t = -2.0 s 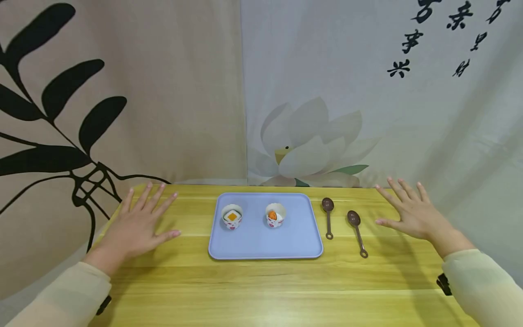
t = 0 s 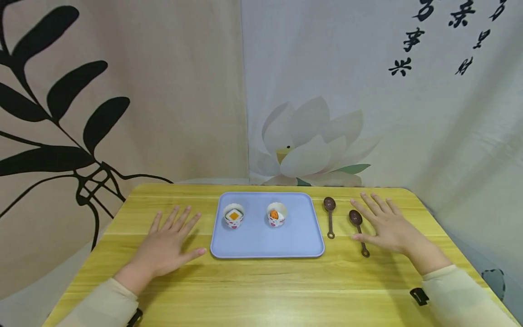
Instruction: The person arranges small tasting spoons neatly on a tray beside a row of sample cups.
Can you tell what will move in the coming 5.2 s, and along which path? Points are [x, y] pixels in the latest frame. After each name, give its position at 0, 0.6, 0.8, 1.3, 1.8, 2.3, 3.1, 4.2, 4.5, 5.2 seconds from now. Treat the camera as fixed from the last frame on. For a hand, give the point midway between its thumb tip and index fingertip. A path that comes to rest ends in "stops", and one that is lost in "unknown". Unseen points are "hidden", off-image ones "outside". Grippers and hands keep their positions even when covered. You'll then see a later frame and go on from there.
right hand: [347, 218] [334, 223] unknown

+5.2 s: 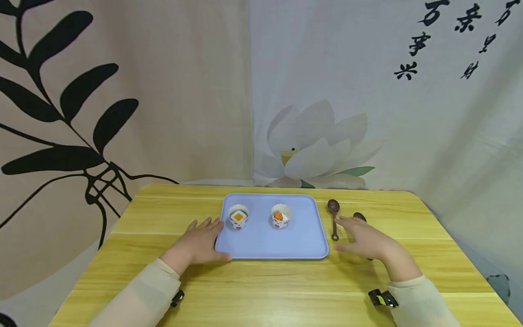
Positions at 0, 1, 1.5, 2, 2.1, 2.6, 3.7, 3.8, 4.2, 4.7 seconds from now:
brown plastic spoon: [360, 218] [360, 218] [360, 218] [360, 218] [360, 218] [360, 218] [364, 240] stops
right hand: [329, 232] [348, 230] [355, 228] [358, 229] [359, 229] [360, 233] [357, 237] stops

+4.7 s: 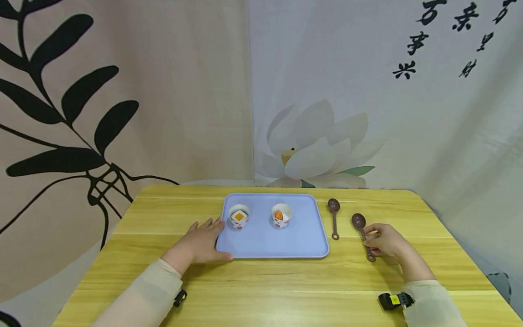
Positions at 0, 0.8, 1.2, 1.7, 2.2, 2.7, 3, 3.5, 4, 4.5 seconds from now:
brown plastic spoon: [364, 237] [365, 237] [368, 237] [365, 233] [361, 229] [355, 226] [351, 224] [341, 224] [331, 224] [322, 224]
right hand: [359, 237] [361, 236] [363, 236] [360, 233] [356, 230] [349, 227] [345, 226] [335, 225] [326, 226] [316, 226]

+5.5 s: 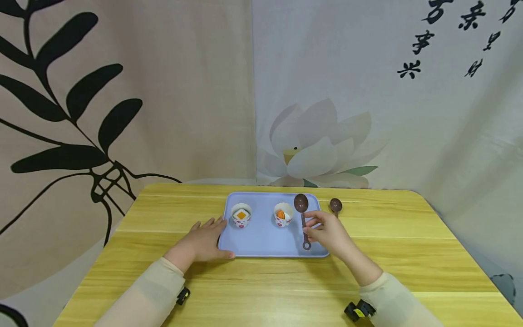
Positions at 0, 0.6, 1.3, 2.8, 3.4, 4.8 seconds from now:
brown plastic spoon: [304, 222] [293, 222] [282, 219] [263, 221] [260, 225] [260, 226]
right hand: [299, 223] [288, 224] [276, 222] [257, 223] [255, 227] [255, 227]

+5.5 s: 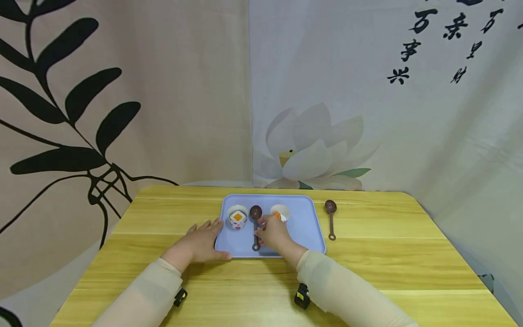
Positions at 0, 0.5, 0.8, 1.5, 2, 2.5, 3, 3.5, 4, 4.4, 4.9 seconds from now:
right hand: [251, 229] [251, 228] [252, 228] [254, 229] [260, 227] [267, 223] [274, 220] [287, 219] [301, 215] [309, 213] [317, 212]

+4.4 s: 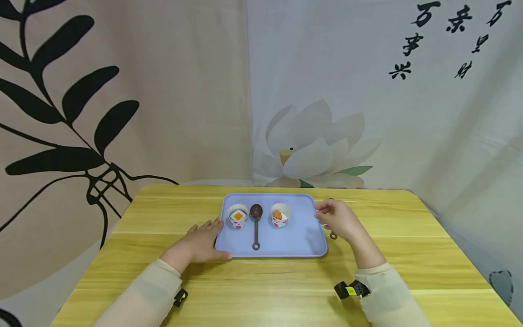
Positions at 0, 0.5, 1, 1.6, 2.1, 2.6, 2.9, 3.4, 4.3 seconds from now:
right hand: [310, 212] [318, 211] [324, 211] [328, 214] [328, 215] stops

